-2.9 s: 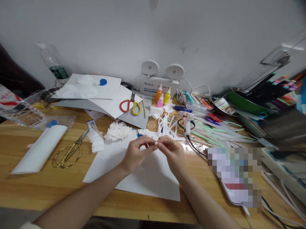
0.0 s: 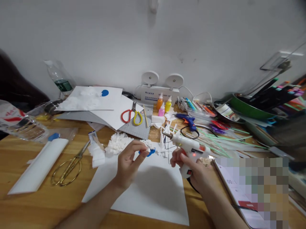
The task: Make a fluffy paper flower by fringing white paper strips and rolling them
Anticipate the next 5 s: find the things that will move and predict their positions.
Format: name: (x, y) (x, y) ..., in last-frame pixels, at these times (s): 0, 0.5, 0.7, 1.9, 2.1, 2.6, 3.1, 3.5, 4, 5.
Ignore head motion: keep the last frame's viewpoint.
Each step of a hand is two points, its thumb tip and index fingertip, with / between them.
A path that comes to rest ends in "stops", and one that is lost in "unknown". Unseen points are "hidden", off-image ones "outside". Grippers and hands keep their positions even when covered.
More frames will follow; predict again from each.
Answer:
white hot glue gun: (187, 146) (183, 158) (183, 160) (183, 158) (183, 159) (184, 160) (183, 160) (188, 151) (195, 127) (193, 131)
small rolled white paper tuft: (148, 150) (149, 152) (150, 152) (151, 154) (151, 154) (150, 153) (150, 155) (149, 154) (142, 143) hidden
right hand: (180, 156)/(178, 159) (175, 167)/(175, 171) (174, 169)/(174, 174) (174, 167)/(175, 173) (175, 167)/(175, 173) (174, 169)/(174, 174) (175, 168)/(175, 173) (179, 157)/(180, 164) (189, 130)/(189, 131) (197, 141)/(205, 136)

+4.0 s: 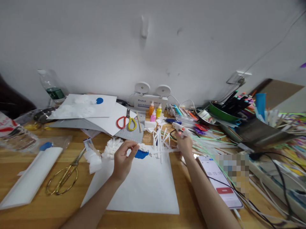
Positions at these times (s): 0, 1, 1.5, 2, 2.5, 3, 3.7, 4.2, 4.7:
right hand: (177, 134)/(178, 134) (183, 142)/(190, 138) (185, 142)/(190, 137) stops

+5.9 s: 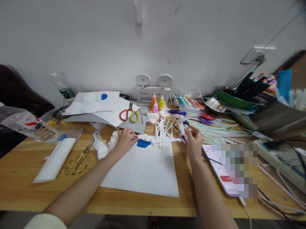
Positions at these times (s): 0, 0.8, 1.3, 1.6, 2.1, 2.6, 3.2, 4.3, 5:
thin white paper strip: hidden hidden (163, 140) (176, 134) (165, 154) (155, 141) (154, 144) stops
left hand: (138, 138)/(138, 138) (138, 138)/(138, 138) (148, 139)/(149, 140) (156, 147)/(159, 147) (168, 162)/(170, 151) (153, 142)/(154, 146) (152, 144)/(154, 147) stops
right hand: (187, 129)/(190, 126) (181, 131)/(182, 128) (164, 139)/(164, 140) (179, 132)/(179, 133) (168, 158)/(171, 162) (158, 140)/(157, 142) (155, 144)/(157, 147) (154, 145)/(155, 147) (153, 145)/(154, 147)

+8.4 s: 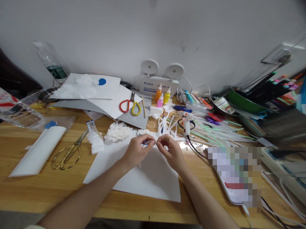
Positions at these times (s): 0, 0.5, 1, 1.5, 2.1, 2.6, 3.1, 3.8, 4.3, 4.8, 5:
thin white paper strip: (155, 142) (155, 141) (155, 142) (155, 141) (157, 140) (156, 140) (156, 141) (155, 146) (157, 148) (156, 146) (155, 146)
left hand: (154, 141)/(156, 142) (154, 142)/(157, 141) (153, 141)/(156, 142) (154, 142)/(157, 141) (154, 142)/(159, 141) (155, 142)/(157, 139) (154, 141)/(156, 141) (151, 150)/(152, 153) (156, 149)/(157, 151) (154, 146)/(155, 148) (154, 145)/(156, 147)
right hand: (158, 143)/(158, 145) (158, 142)/(157, 144) (159, 142)/(158, 144) (158, 143)/(157, 145) (159, 141)/(158, 140) (160, 141)/(158, 142) (159, 142)/(158, 144) (160, 146)/(161, 149) (160, 148)/(160, 151) (158, 147)/(158, 150) (157, 147)/(157, 148)

